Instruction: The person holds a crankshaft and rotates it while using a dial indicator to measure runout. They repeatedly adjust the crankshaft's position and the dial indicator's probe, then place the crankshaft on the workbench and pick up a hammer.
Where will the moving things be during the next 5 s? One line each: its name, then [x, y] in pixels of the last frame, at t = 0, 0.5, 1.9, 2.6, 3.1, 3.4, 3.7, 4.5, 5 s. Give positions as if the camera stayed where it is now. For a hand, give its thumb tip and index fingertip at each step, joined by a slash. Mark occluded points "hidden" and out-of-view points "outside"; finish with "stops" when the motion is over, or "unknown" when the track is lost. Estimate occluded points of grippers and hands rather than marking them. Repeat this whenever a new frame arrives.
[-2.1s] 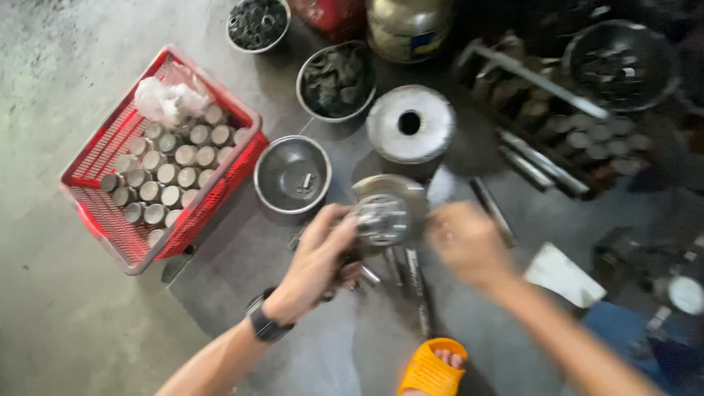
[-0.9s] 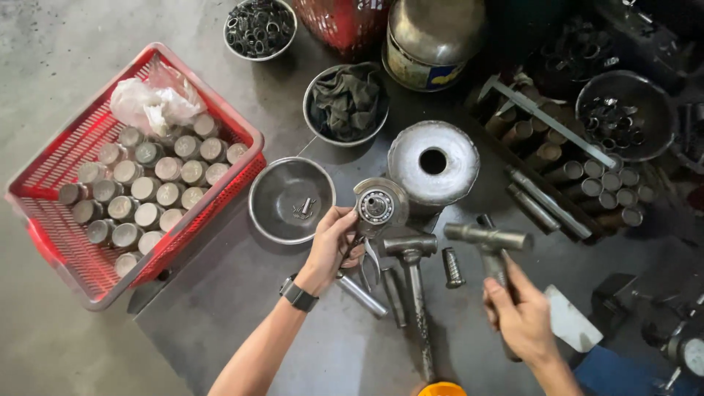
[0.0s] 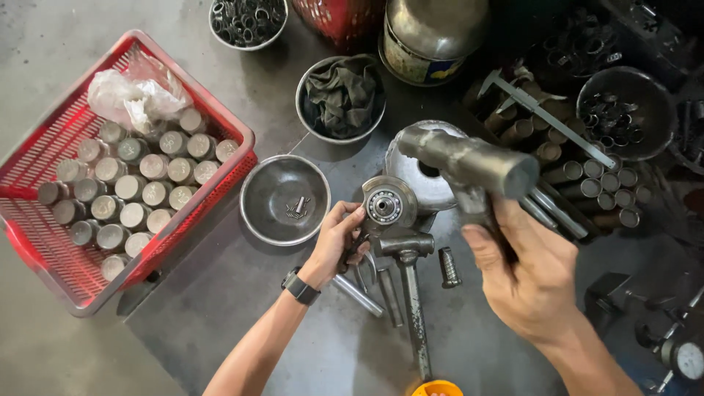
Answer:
steel crankshaft with connecting rod: [387, 206] [353, 231] outside outside outside outside outside outside outside
small steel hammer: [480, 204] [517, 220] [556, 280] stops
left hand: [359, 210]/[362, 209] [325, 249]/[330, 227] outside outside outside outside/[622, 391] outside/[611, 390] outside/[622, 370] outside/[620, 368]
right hand: [470, 230]/[487, 179] [502, 235]/[508, 243] outside outside outside outside outside outside outside

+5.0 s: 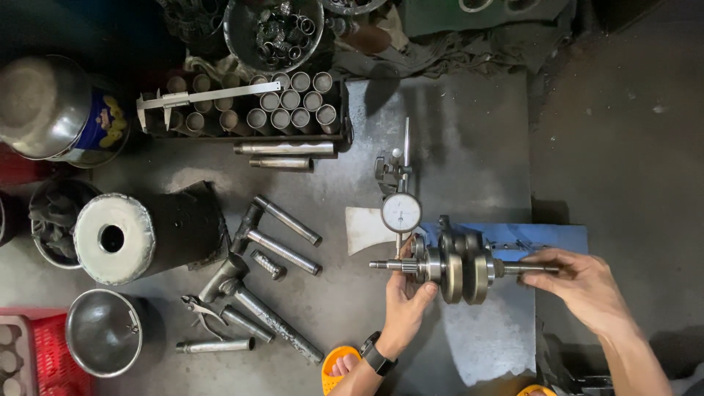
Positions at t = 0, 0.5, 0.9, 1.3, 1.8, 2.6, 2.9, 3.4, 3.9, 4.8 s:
steel crankshaft with connecting rod: [462, 267] [460, 266] [460, 267] [459, 267] [456, 265] [450, 261] [448, 251] [449, 252] [455, 254] [434, 261]
dial indicator on stand: [400, 212] [400, 212] [400, 212] [400, 212] [400, 212] [400, 212] [400, 212] [388, 196] [396, 184] [398, 197]
left hand: [437, 286]/[416, 240] [435, 286]/[414, 241] [435, 287]/[415, 241] [433, 288]/[412, 244] [429, 286]/[410, 243] [425, 284]/[406, 242] [419, 272]/[404, 236] [378, 185]/[372, 146] [388, 193]/[370, 139] [374, 223]/[403, 218]
right hand: [530, 282]/[528, 264] [531, 277]/[527, 267] [534, 273]/[527, 270] [528, 282]/[528, 267] [527, 282]/[520, 252] [520, 283]/[518, 255] [486, 243]/[487, 211] [441, 236]/[447, 223] [451, 284]/[462, 263] [505, 327]/[478, 265]

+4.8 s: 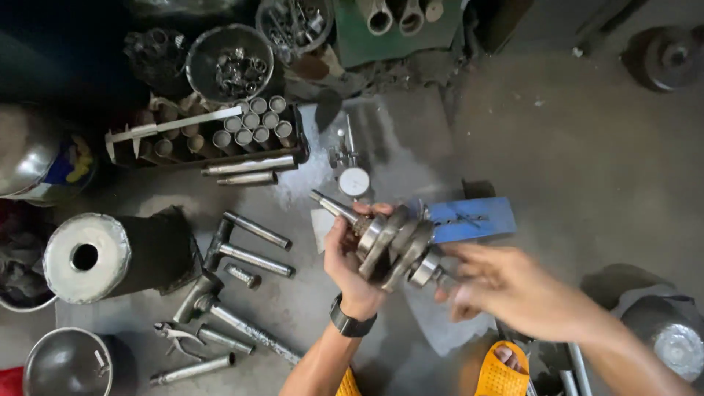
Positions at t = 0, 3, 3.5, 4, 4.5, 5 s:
steel crankshaft with connecting rod: [394, 249] [456, 244] [423, 254] [422, 256] [422, 257] [436, 267]
dial indicator on stand: [353, 181] [353, 181] [353, 181] [353, 181] [353, 181] [375, 206]
left hand: [338, 221]/[362, 214] [281, 257]/[291, 247] [402, 285]/[383, 250] [403, 280]/[389, 255] [351, 230]/[331, 207] [361, 204]/[350, 165]
right hand: [460, 296]/[433, 250] [498, 242]/[501, 243] [477, 253]/[471, 245] [472, 266]/[466, 242] [474, 259]/[469, 247] [485, 263]/[482, 257]

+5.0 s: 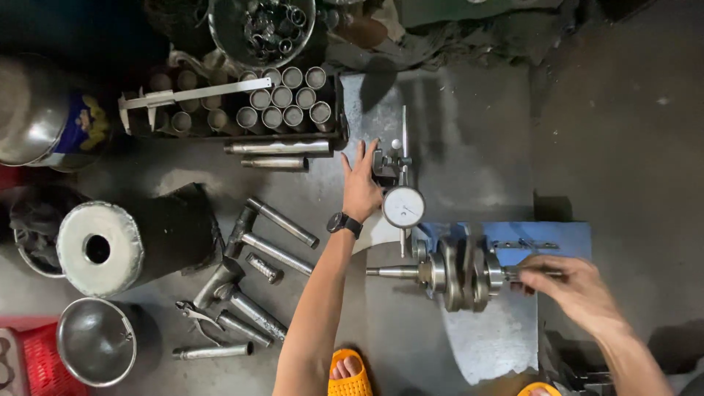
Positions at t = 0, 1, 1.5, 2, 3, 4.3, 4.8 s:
dial indicator on stand: [404, 207] [405, 215] [405, 215] [405, 215] [393, 229] stops
left hand: [386, 187]/[377, 142] [391, 194]/[381, 148] [391, 195]/[380, 147] [391, 195]/[380, 149] [389, 250]/[380, 223] [424, 302]/[409, 262] [426, 305]/[409, 262]
right hand: [525, 280]/[521, 269] [535, 284]/[529, 271] [543, 277]/[533, 275] [533, 288]/[525, 260] [537, 280]/[529, 267] [522, 269]/[507, 261] [518, 274]/[505, 267]

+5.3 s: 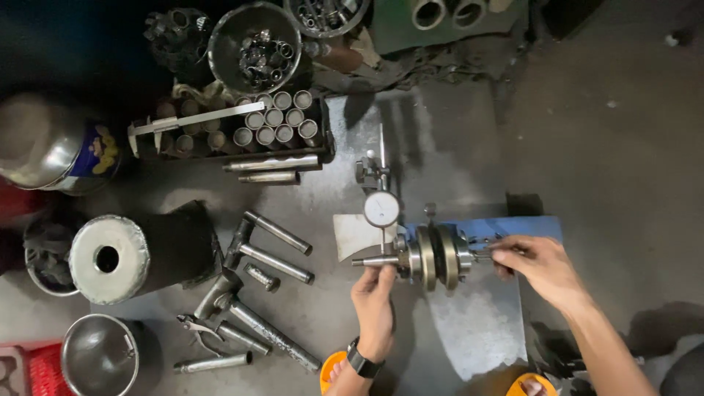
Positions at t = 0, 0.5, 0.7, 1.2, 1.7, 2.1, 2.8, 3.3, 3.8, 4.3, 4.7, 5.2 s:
steel crankshaft with connecting rod: [438, 256] [434, 277] [438, 277] [613, 251] outside outside [435, 295] [421, 276] [420, 269] [419, 267] [419, 272] [417, 275]
left hand: [391, 272]/[393, 258] [344, 226]/[383, 226] [376, 221]/[420, 230] outside/[690, 199] [552, 199]/[554, 170] [487, 227]/[496, 205] [376, 302]/[381, 270] [378, 289]/[379, 269] [379, 281]/[380, 264] [382, 285]/[364, 252] [395, 293]/[384, 260] [393, 296]/[373, 253]
right hand: [499, 257]/[491, 254] [505, 277]/[486, 275] [499, 241]/[428, 233] [680, 274]/[614, 247] outside outside [483, 334]/[471, 266] [469, 274]/[455, 237] [461, 262]/[456, 241] [485, 251]/[474, 235] [477, 272]/[471, 272] [475, 287]/[474, 267]

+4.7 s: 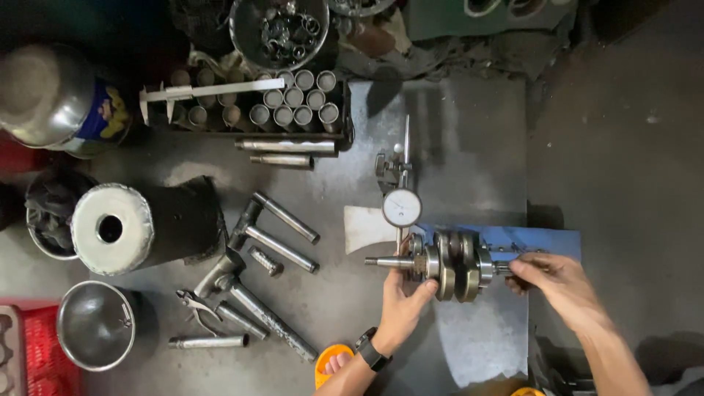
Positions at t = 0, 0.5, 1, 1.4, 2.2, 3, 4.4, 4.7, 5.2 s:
steel crankshaft with connecting rod: [455, 265] [454, 268] [453, 266] [451, 264] [450, 263] [449, 262] [454, 292] [494, 264] [670, 300]
left hand: [434, 285]/[421, 251] [434, 288]/[411, 243] [430, 287]/[414, 250] [431, 287]/[410, 242] [431, 285]/[409, 241] [427, 283]/[409, 243] [394, 270]/[415, 259] [467, 204]/[492, 210] [607, 261]/[632, 213]
right hand: [515, 270]/[508, 269] [511, 284]/[511, 264] [510, 282]/[508, 263] [509, 278]/[506, 266] [516, 265]/[507, 262] [510, 268]/[502, 262] [514, 320]/[499, 290] [540, 290]/[515, 205] [701, 326]/[674, 310]

